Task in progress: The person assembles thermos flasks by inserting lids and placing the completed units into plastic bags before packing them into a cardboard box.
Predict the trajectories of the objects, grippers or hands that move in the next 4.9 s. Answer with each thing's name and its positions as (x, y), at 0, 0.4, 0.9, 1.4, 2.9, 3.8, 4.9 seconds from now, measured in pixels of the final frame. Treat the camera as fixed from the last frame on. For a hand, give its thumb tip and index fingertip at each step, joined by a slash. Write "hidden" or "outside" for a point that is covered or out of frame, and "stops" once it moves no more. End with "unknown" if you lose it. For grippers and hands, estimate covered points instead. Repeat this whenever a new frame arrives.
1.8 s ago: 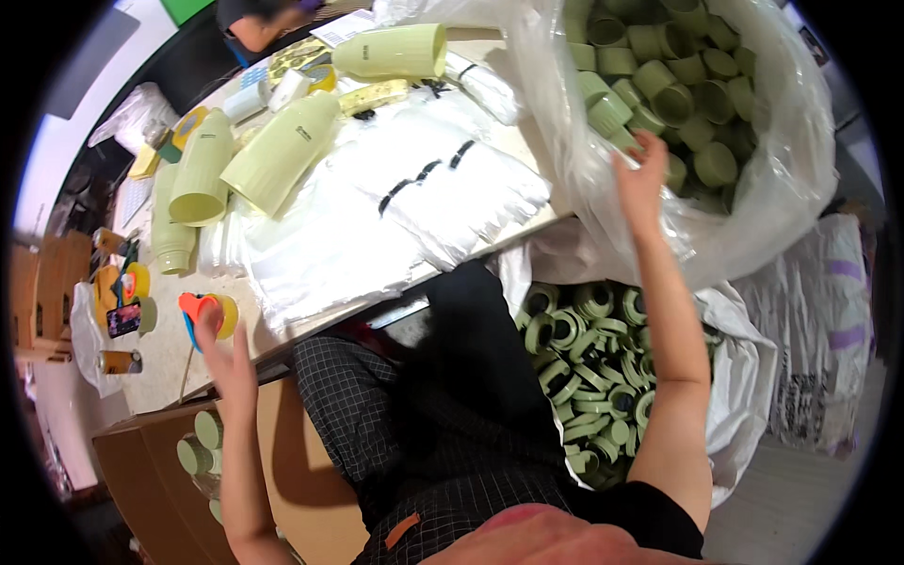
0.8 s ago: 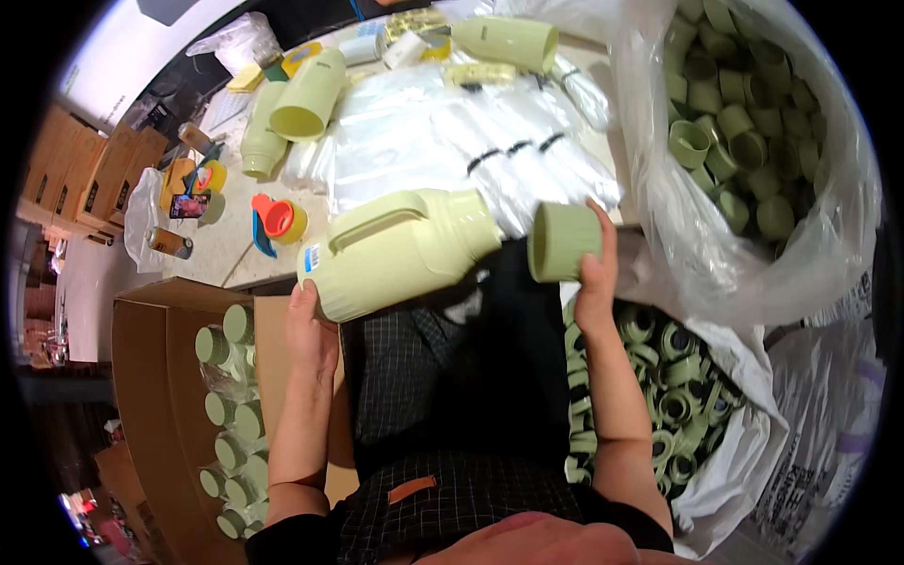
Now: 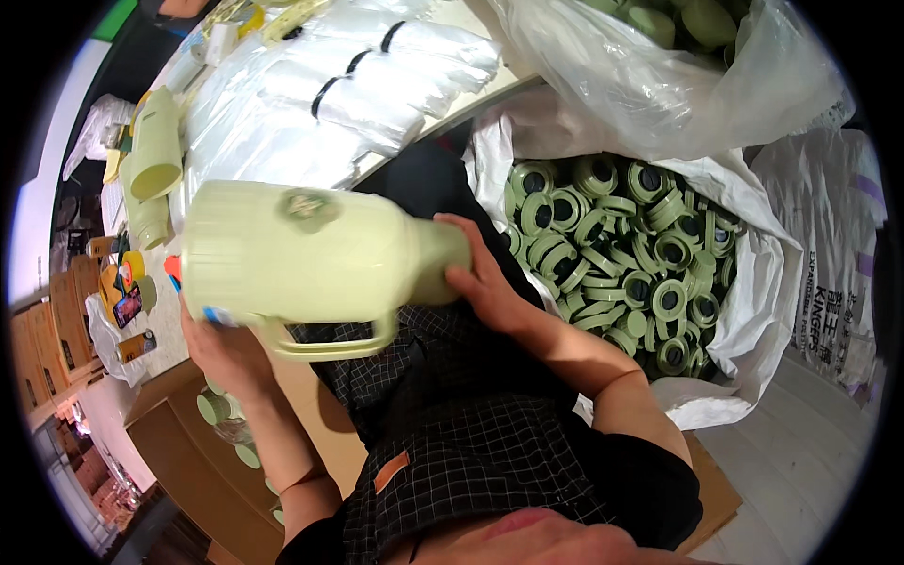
pale green thermos body: (299, 254) (382, 264) (387, 269) (405, 301) (404, 311) (408, 304) (367, 286)
green cup-shaped thermos cap: (438, 263) (383, 360) (385, 366) (386, 372) (364, 369) (371, 377) hidden
green ring-shaped base lid: hidden hidden hidden (422, 202) (452, 247) (463, 228) (364, 200)
clear plastic bag: hidden hidden hidden hidden (265, 172) (347, 158) (355, 234)
left hand: (205, 321)/(207, 286) (401, 292)/(369, 200) (345, 307)/(340, 279) (357, 323)/(363, 288) (293, 158)/(290, 163) (366, 162)/(379, 171) (366, 360)/(325, 339)
right hand: (454, 258)/(433, 236) (540, 219)/(533, 197) (531, 234)/(532, 220) (450, 239)/(433, 176) (367, 206)/(370, 224) (410, 162)/(415, 160) (435, 323)/(416, 300)

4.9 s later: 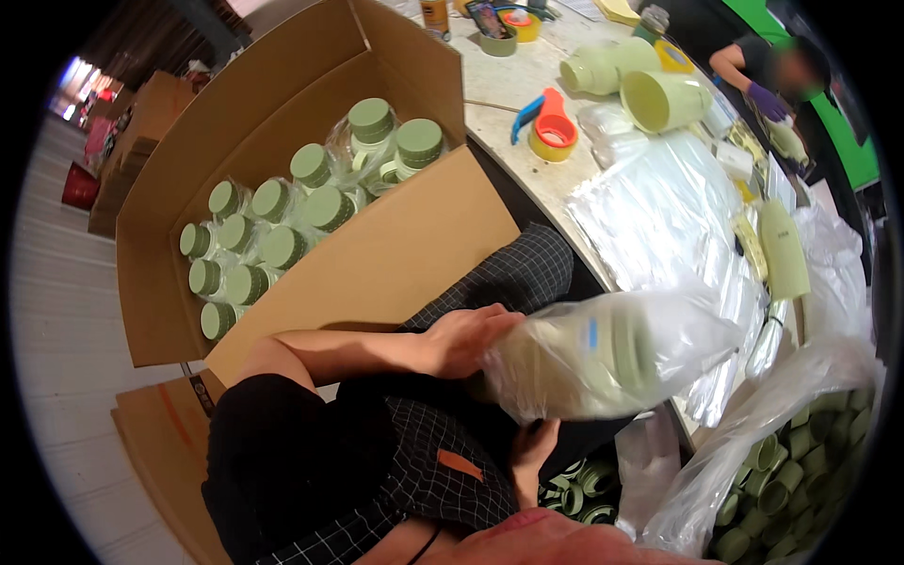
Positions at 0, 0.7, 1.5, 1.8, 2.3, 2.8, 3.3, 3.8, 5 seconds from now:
pale green thermos body: (568, 362) (264, 162) hidden hidden hidden hidden hidden hidden hidden
pale green thermos body: (781, 250) (781, 250) (772, 234) (616, 403) (541, 390) (574, 359) (603, 347) (551, 362) (564, 407)
green cup-shaped thermos cap: hidden (249, 146) hidden hidden hidden hidden hidden hidden (266, 167)
green cup-shaped thermos cap: hidden hidden hidden (777, 455) (761, 467) (654, 452) (569, 428) hidden (512, 400)
green ring-shaped base lid: (631, 350) (268, 173) hidden hidden hidden hidden hidden hidden hidden
green ring-shaped base lid: hidden hidden hidden hidden hidden hidden hidden (568, 545) (625, 422)
clear plastic bag: (614, 353) (266, 162) hidden hidden hidden hidden hidden hidden hidden
left hand: (494, 360)/(521, 324) (236, 187)/(235, 191) (474, 235)/(494, 219) (628, 295)/(632, 285) (532, 321)/(535, 328) (525, 276)/(535, 287) (616, 337)/(609, 316) (567, 348)/(568, 313) (556, 385)/(575, 364)
right hand: (524, 412)/(543, 394) (501, 345)/(503, 325) (772, 255)/(771, 261) (691, 379)/(688, 369) (740, 459)/(748, 461) (639, 462)/(664, 415) (568, 410)/(588, 397) (575, 527)/(571, 552) (585, 459)/(628, 420)

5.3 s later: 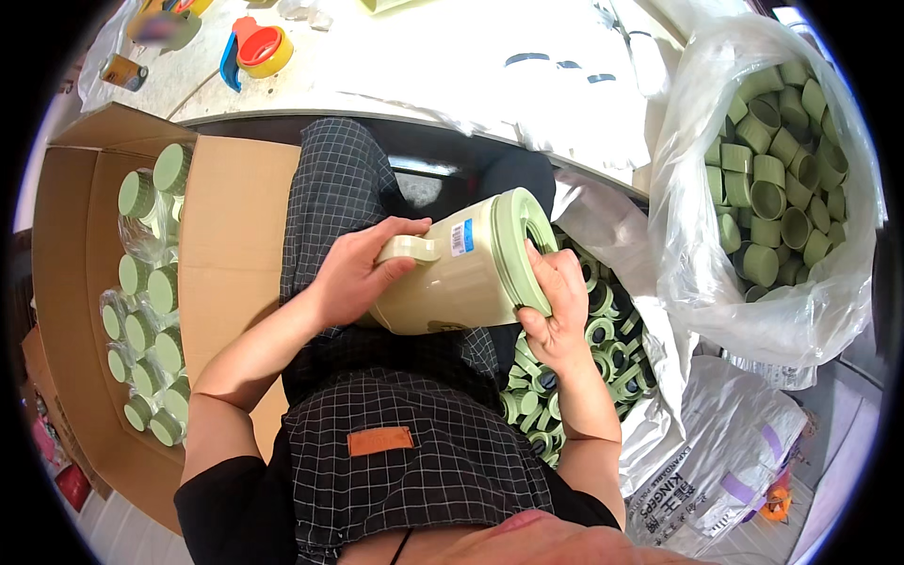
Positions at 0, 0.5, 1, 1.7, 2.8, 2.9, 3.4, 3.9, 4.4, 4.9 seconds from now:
pale green thermos body: (445, 271) (464, 266) (464, 253) (451, 253) (452, 258) (452, 258) (452, 258) (396, 201) (101, 254) hidden
green cup-shaped thermos cap: hidden hidden hidden (381, 272) (368, 292) (368, 292) (368, 292) (156, 274) (79, 266) (87, 266)
green ring-shaped base lid: (525, 254) (533, 228) (538, 233) (543, 221) (543, 230) (543, 230) (543, 230) (405, 124) hidden hidden
clear plastic bag: hidden hidden hidden (425, 56) (559, 131) (552, 147) (529, 167) (405, 176) (103, 250) hidden
left hand: (411, 265)/(426, 224) (433, 289)/(426, 223) (444, 357)/(475, 306) (447, 47)/(449, 59) (550, 118)/(551, 105) (553, 131)/(555, 121) (482, 157)/(487, 142) (355, 276)/(341, 239) (97, 298)/(107, 297) (118, 294)/(116, 298)
right hand: (516, 303)/(527, 238) (527, 252)/(536, 212) (564, 241)/(541, 206) (536, 148)/(528, 140) (562, 155)/(573, 159) (576, 156)/(586, 156) (596, 195)/(589, 190) (424, 303)/(430, 256) (237, 340)/(189, 289) (588, 199)/(611, 177)

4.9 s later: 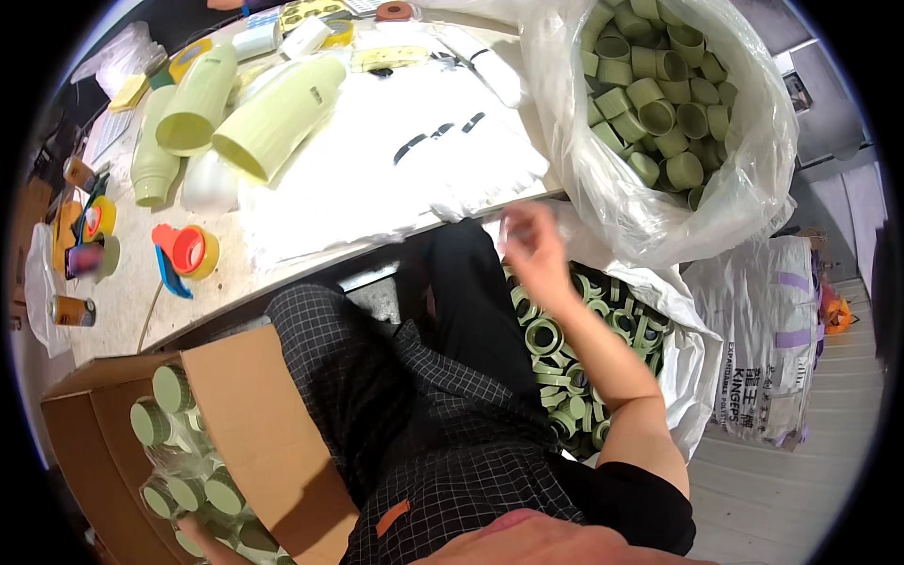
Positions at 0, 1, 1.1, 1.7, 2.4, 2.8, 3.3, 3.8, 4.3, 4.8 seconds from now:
pale green thermos body: (280, 119) (264, 166) (263, 169) (330, 266) (393, 333) (432, 307) (476, 337) (425, 380) (451, 382) (435, 363)
green cup-shaped thermos cap: (138, 499) (157, 490) stops
green cup-shaped thermos cap: hidden (627, 164) (625, 168) (507, 285) (540, 378) (496, 344) (492, 365) hidden hidden hidden
green ring-shaped base lid: hidden hidden hidden hidden hidden (538, 348) (502, 278) (481, 328) (508, 342) (495, 326)
left hand: (173, 508)/(174, 512) (265, 240)/(250, 217) (267, 252)/(250, 229) (243, 295)/(252, 276) (310, 277)/(324, 262) (370, 351)/(337, 321) (401, 365)/(400, 337) (394, 380)/(400, 352) (431, 409)/(421, 376) (460, 422)/(452, 386)
right hand: (504, 244)/(512, 213) (626, 150)/(647, 145) (625, 152)/(646, 145) (515, 280)/(510, 242) (482, 381)/(490, 353) (541, 352)/(556, 359) (516, 320)/(517, 269) (499, 380)/(475, 330) (473, 249)/(443, 287) (479, 288)/(444, 281)

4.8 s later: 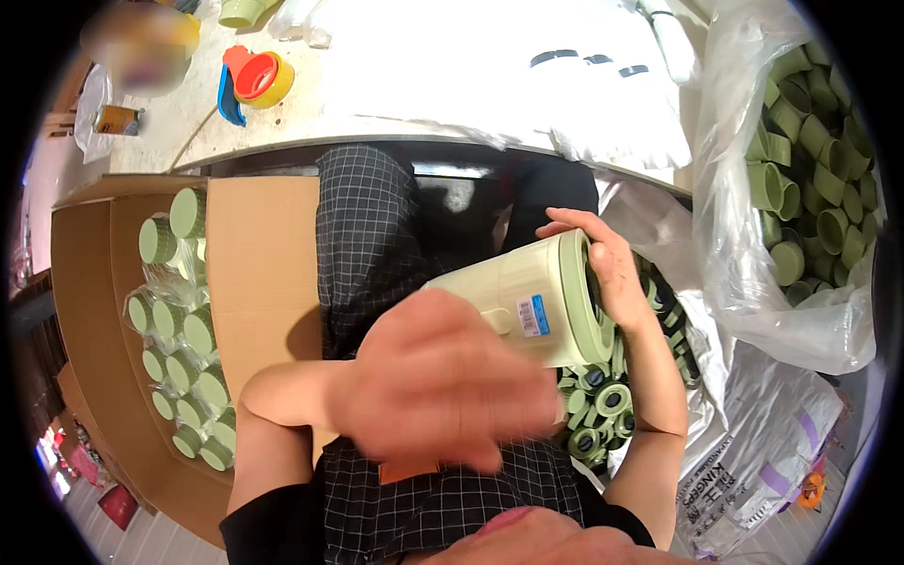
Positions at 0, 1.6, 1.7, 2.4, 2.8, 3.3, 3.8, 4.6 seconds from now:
pale green thermos body: (506, 305) (552, 264) (540, 263) (82, 297) (163, 315) (145, 349) stops
green cup-shaped thermos cap: hidden (516, 325) (486, 337) (159, 338) (142, 319) (130, 353) stops
green ring-shaped base lid: (586, 297) (553, 220) (546, 214) hidden hidden hidden hidden hidden
clear plastic bag: hidden (604, 213) (573, 228) (78, 298) (149, 314) (138, 351) stops
large cardboard packing box: (177, 325) (177, 325) (177, 325) (177, 325) (177, 325) (174, 380) (151, 461) (142, 470)
left hand: (514, 405)/(529, 357) (479, 188)/(481, 146) (463, 242)/(468, 180) (149, 342)/(138, 328) (155, 287)/(154, 284) (331, 337)/(332, 305) (138, 290)/(126, 285) (247, 342)/(242, 347)
right hand: (598, 247)/(553, 215) (594, 261)/(588, 255) (560, 293)/(554, 279) (242, 407)/(161, 341) (450, 302)/(441, 280) (465, 309)/(458, 286) (480, 228)/(469, 213) (163, 118)/(170, 105)

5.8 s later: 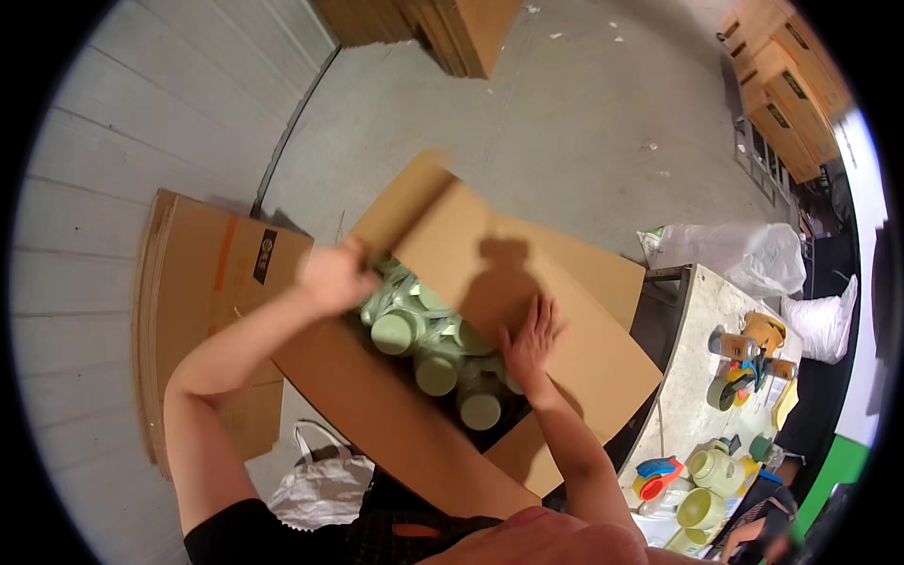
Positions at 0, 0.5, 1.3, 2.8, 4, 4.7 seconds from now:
large cardboard packing box: (459, 339) (475, 351) (518, 365) (533, 251) (518, 277) (518, 277)
flattened cardboard carton: (226, 325) (226, 325) (226, 325) (226, 325) (213, 323) (241, 340)
left hand: (364, 280)/(346, 250) (418, 427)/(410, 386) (561, 473)/(541, 457) (645, 82)/(617, 59) (182, 317)/(162, 319) (213, 376)/(212, 368)
right hand: (499, 321)/(530, 287) (427, 318)/(424, 280) (605, 494)/(622, 485) (586, 344)/(567, 329) (425, 413)/(429, 411) (365, 380)/(372, 372)

